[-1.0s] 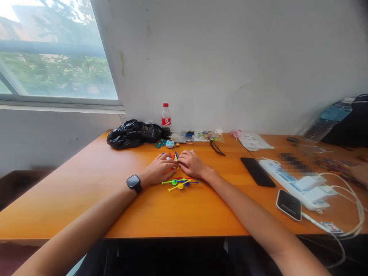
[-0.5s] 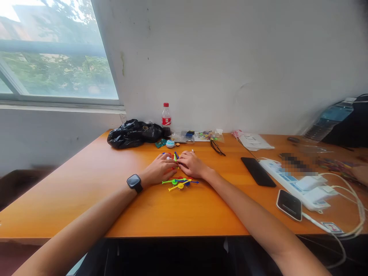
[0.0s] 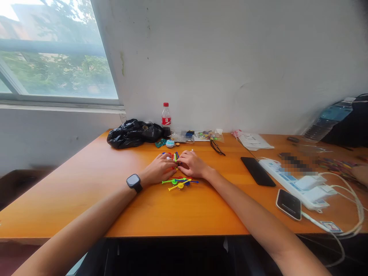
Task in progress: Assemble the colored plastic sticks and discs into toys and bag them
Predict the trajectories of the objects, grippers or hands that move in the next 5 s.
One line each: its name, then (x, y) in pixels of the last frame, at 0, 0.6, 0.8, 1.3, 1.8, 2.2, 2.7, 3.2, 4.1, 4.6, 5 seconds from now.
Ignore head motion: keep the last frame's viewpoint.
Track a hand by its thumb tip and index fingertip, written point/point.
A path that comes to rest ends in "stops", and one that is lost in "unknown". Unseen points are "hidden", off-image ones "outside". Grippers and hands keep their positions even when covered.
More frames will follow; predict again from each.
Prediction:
yellow plastic stick: (175, 158) (177, 159) (177, 160) (177, 161) (179, 160) hidden hidden hidden (183, 166) stops
right hand: (179, 167)/(177, 165) (179, 166)/(179, 165) (181, 163)/(182, 163) (181, 163)/(183, 164) (182, 161)/(184, 162) (182, 158)/(184, 162) (179, 163)/(177, 163) (180, 163)/(179, 164) (186, 163)/(182, 163) (183, 163)/(181, 162) (178, 164)/(181, 161)

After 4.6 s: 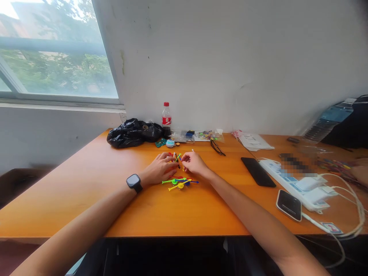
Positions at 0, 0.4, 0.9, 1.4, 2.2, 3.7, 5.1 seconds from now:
left hand: (176, 171)/(181, 168) (176, 171)/(181, 168) (176, 171)/(180, 169) (176, 170)/(180, 169) (175, 171)/(178, 164) (172, 163)/(175, 165) (175, 170)/(177, 170)
right hand: (183, 163)/(181, 162) (178, 164)/(181, 161) (179, 161)/(182, 158) (186, 157)/(182, 153) (178, 164)/(179, 165) (179, 165)/(176, 167) (182, 160)/(181, 162)

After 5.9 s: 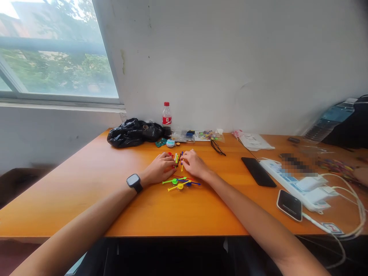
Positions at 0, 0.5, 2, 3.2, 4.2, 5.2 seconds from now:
white plastic stick: (194, 153) (194, 153) (195, 154) (194, 156) (184, 154) (181, 153)
white plastic disc: hidden hidden (191, 159) (191, 160) hidden (175, 160)
left hand: (176, 169)/(177, 170) (175, 168)/(178, 169) (187, 190)/(189, 177) (182, 172)/(182, 173) (180, 166)/(182, 164) (179, 162)/(174, 159)
right hand: (182, 160)/(180, 162) (179, 163)/(178, 165) (195, 154)/(195, 155) (191, 161)/(192, 160) (189, 159)/(180, 150) (185, 155)/(182, 152)

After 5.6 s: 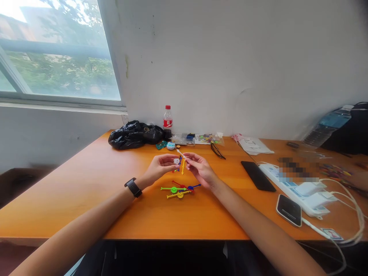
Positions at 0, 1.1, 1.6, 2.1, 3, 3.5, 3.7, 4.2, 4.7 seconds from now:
white plastic stick: (181, 154) (181, 164) (180, 164) (179, 164) (180, 167) (180, 167) (181, 166) (178, 182) (179, 182)
white plastic disc: (177, 162) (177, 165) (178, 165) (178, 165) (178, 165) (179, 167) (179, 166) (180, 183) (180, 183)
left hand: (180, 168)/(180, 159) (181, 167)/(180, 165) (181, 167)/(178, 166) (177, 165)/(177, 161) (178, 165)/(178, 163) (180, 167)/(179, 164) (179, 164)/(180, 158) (183, 199)/(182, 175) (184, 200)/(185, 178)
right hand: (186, 160)/(184, 156) (181, 166)/(180, 168) (183, 166)/(181, 168) (185, 161)/(182, 160) (180, 165)/(180, 165) (180, 167)/(181, 166) (182, 170)/(184, 170) (181, 183)/(180, 184) (179, 177)/(183, 183)

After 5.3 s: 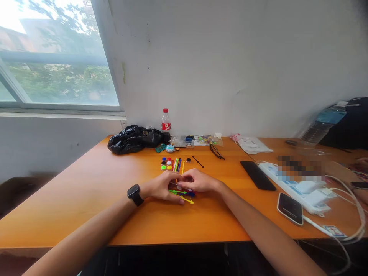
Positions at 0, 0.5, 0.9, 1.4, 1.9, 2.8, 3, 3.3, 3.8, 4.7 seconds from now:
white plastic stick: (175, 185) (186, 189) (181, 189) stops
black plastic stick: (198, 162) (198, 162) (198, 162) (198, 162) (195, 158) (194, 156) (193, 157) (191, 160) (183, 170) (176, 175)
black plastic disc: (189, 159) (189, 159) (189, 159) (189, 159) (189, 159) (189, 159) (189, 159) (189, 159) (187, 170) (180, 177)
left hand: (185, 204)/(184, 189) (185, 190)/(183, 186) (173, 170)/(172, 157) (172, 170)/(173, 161) (173, 170)/(174, 160) (174, 168)/(179, 167) (174, 169)/(178, 167) (174, 169)/(178, 166) (175, 168)/(178, 167) (181, 179)/(180, 177)
right hand: (179, 186)/(183, 189) (190, 166)/(189, 167) (183, 172)/(181, 173) (182, 173)/(177, 169) (198, 164)/(195, 165) (198, 160)/(196, 160) (197, 161)/(193, 160) (197, 162)/(192, 161) (191, 168)/(186, 170) (180, 175)/(179, 175)

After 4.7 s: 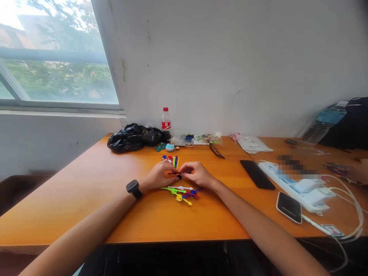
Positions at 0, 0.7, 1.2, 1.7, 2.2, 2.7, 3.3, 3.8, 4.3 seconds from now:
left hand: (180, 178)/(180, 176) (179, 176)/(179, 177) (180, 177)/(179, 179) (179, 177)/(178, 179) (180, 177)/(178, 179) (178, 170)/(177, 173) (175, 164)/(176, 170) (177, 167)/(177, 171) (179, 172)/(177, 177)
right hand: (180, 174)/(179, 174) (182, 176)/(179, 177) (183, 178)/(180, 178) (182, 178)/(179, 178) (181, 178)/(180, 181) (185, 162)/(185, 168) (186, 160)/(185, 167) (181, 172)/(181, 173) (181, 178)/(178, 179)

